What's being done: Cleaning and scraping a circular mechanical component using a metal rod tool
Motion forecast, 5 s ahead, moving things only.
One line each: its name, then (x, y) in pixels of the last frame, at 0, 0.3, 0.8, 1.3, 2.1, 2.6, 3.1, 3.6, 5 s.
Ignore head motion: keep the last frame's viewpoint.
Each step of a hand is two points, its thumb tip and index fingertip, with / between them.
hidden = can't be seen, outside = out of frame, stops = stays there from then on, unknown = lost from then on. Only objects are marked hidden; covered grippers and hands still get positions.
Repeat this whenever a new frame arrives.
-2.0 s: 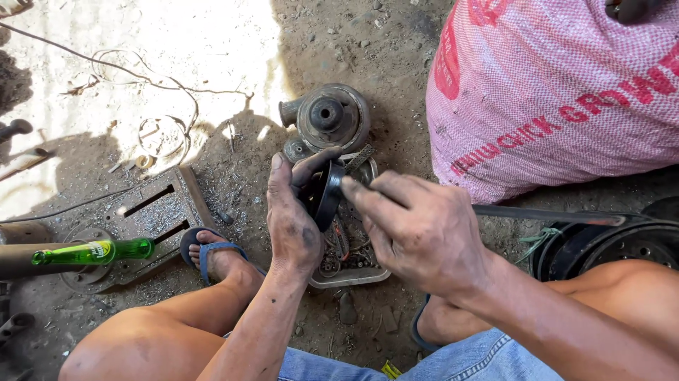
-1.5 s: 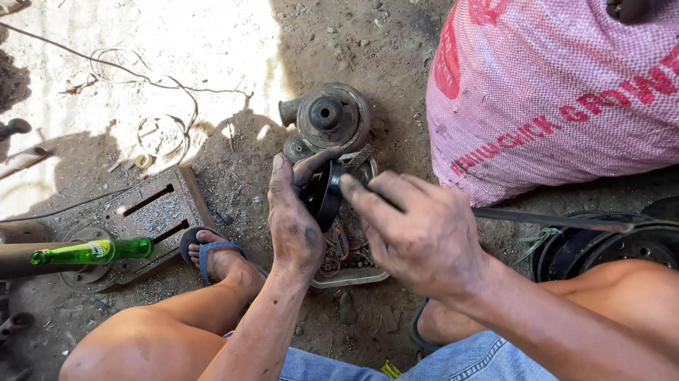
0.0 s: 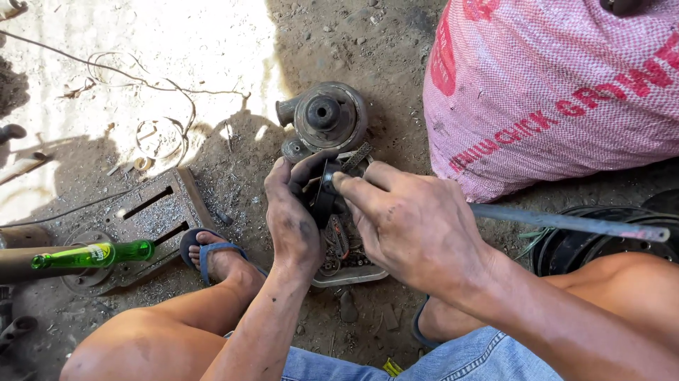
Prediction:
long flat metal scraper blade: (494, 212) (492, 197) (486, 192) (485, 205) (494, 211) (480, 194) (476, 197) (473, 206) (483, 204)
left hand: (280, 162)/(334, 149) (311, 177)/(329, 151) (307, 170)/(324, 152) (304, 167)/(332, 151) (317, 174)/(321, 145) (290, 161)/(326, 148) (291, 162)/(329, 149) (287, 159)/(327, 147) (285, 159)/(327, 146)
right hand: (345, 195)/(338, 174) (362, 175)/(349, 156) (366, 165)/(352, 146) (357, 183)/(345, 167) (341, 203)/(332, 181) (346, 176)/(339, 166) (352, 183)/(336, 167) (351, 193)/(331, 172) (355, 193)/(335, 174)

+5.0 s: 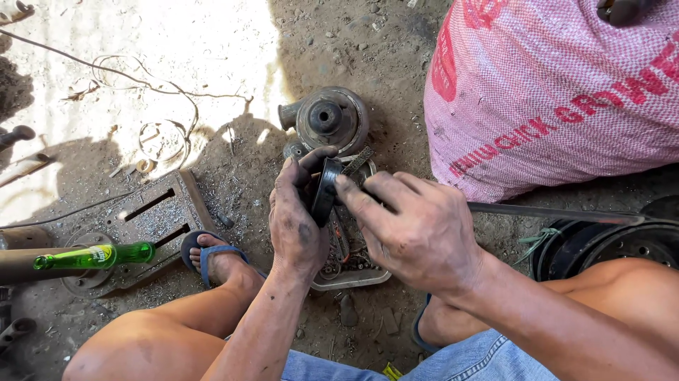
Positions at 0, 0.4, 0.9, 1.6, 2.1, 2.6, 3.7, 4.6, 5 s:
long flat metal scraper blade: (484, 207) (488, 198) (483, 204) (487, 210) (491, 208) (487, 211) (499, 216) (483, 216) (475, 216)
right hand: (358, 195)/(339, 176) (363, 180)/(351, 166) (364, 189)/(346, 167) (355, 190)/(349, 174) (362, 191)/(350, 168) (359, 191)/(347, 171) (351, 211)/(340, 187) (352, 199)/(339, 174) (348, 204)/(335, 178)

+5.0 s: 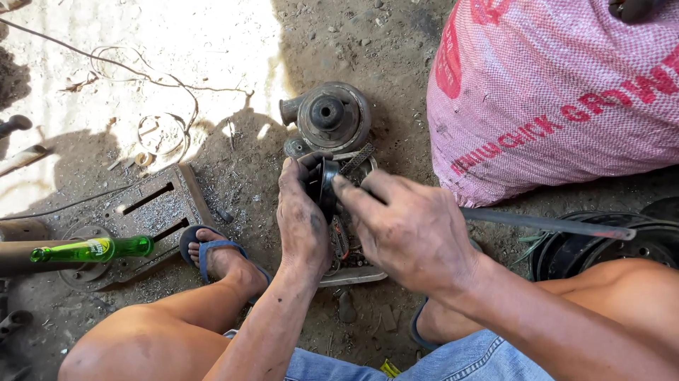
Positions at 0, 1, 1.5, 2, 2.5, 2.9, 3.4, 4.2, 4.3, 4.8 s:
round black metal pulley: (325, 190) (331, 193) (331, 192) (333, 193) (332, 192) (336, 190) (332, 190) (332, 205) (338, 216) (347, 221)
long flat metal scraper blade: (480, 215) (490, 203) (494, 200) (494, 197) (494, 224) (517, 219) (513, 213) (552, 198) (562, 199) (532, 211)
left hand: (288, 164)/(327, 156) (289, 163)/(328, 155) (288, 162)/(330, 156) (290, 161)/(333, 157) (306, 173)/(326, 158) (300, 166)/(335, 157) (295, 160)/(336, 158) (298, 171)/(335, 170) (309, 184)/(341, 183) (318, 188)/(355, 179)
right hand: (351, 200)/(338, 174) (362, 189)/(347, 174) (363, 190)/(346, 173) (363, 186)/(349, 168) (363, 202)/(349, 172) (366, 196)/(364, 186) (359, 204)/(349, 181) (413, 159)/(399, 135) (430, 154)/(417, 130) (415, 183)/(389, 152)

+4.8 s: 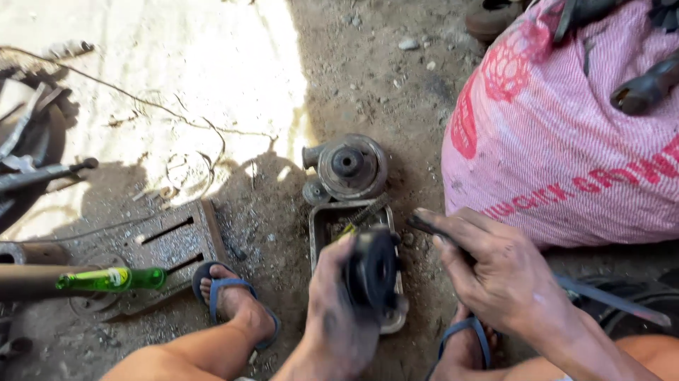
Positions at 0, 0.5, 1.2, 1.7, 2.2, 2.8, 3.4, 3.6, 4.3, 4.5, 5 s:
round black metal pulley: (373, 272) (379, 284) (385, 287) (382, 291) (379, 295) (379, 301) (373, 302) (373, 302) (371, 300) (370, 300) (374, 284)
long flat metal scraper blade: (554, 278) (506, 274) (486, 308) (477, 305) (458, 312) (485, 295) (480, 302) (477, 298) (474, 302) (472, 299) (478, 315)
left hand: (348, 239)/(382, 233) (343, 267)/(373, 242) (361, 266)/(383, 273) (361, 269)/(377, 266) (359, 265)/(376, 266) (368, 261)/(383, 273) (360, 256)/(376, 273) (362, 258)/(377, 274) (359, 258)/(374, 275) (358, 261)/(372, 275) (351, 266)/(371, 248)
right hand: (440, 242)/(417, 211) (411, 258)/(397, 245) (416, 275)/(407, 266) (401, 273)/(395, 264) (390, 280)/(384, 269) (394, 294)/(393, 289) (387, 299)/(383, 292) (384, 296)/(383, 292) (384, 300)/(380, 295) (383, 297)/(381, 295) (398, 279)/(387, 267)

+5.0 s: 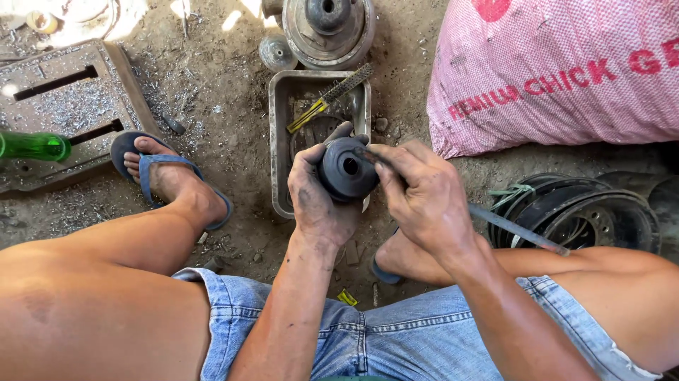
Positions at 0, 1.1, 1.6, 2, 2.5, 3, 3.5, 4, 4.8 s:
long flat metal scraper blade: (470, 208) (446, 216) (447, 210) (433, 218) (436, 216) (443, 214) (448, 209) (464, 206) (450, 212)
left hand: (323, 146)/(347, 127) (328, 143)/(346, 135) (337, 142)/(353, 138) (339, 138)/(355, 138) (338, 137)/(356, 137) (338, 137)/(360, 138) (334, 137)/(353, 144) (305, 141)/(336, 134) (322, 150)/(346, 134)
right hand: (383, 164)/(371, 149) (362, 171)/(350, 162) (363, 167)/(350, 160) (354, 175)/(345, 170) (354, 178)/(339, 170) (351, 177)/(339, 174) (356, 170)/(346, 166) (382, 155)/(369, 142) (364, 166)/(352, 160)

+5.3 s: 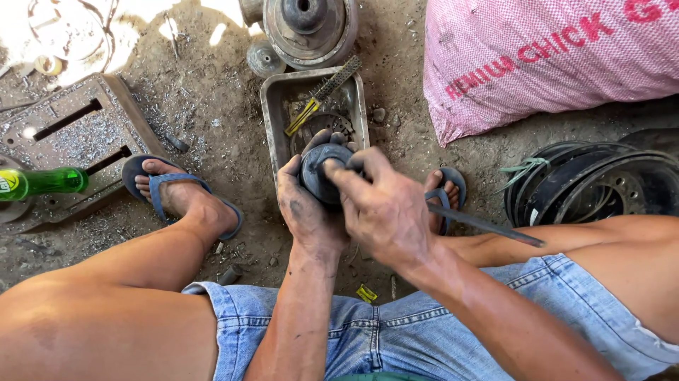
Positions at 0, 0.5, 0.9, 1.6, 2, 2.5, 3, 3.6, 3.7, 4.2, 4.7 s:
long flat metal scraper blade: (433, 207) (431, 209) (443, 198) (429, 208) (443, 197) (437, 197) (433, 205) (443, 196) (434, 204) (437, 201) (440, 197)
right hand: (345, 172)/(332, 166) (343, 173)/(328, 167) (352, 157)/(339, 149) (340, 172)/(328, 165) (348, 160)/(334, 155) (343, 161)/(328, 155) (341, 168)/(329, 162) (345, 161)/(331, 156) (339, 170)/(326, 164) stops

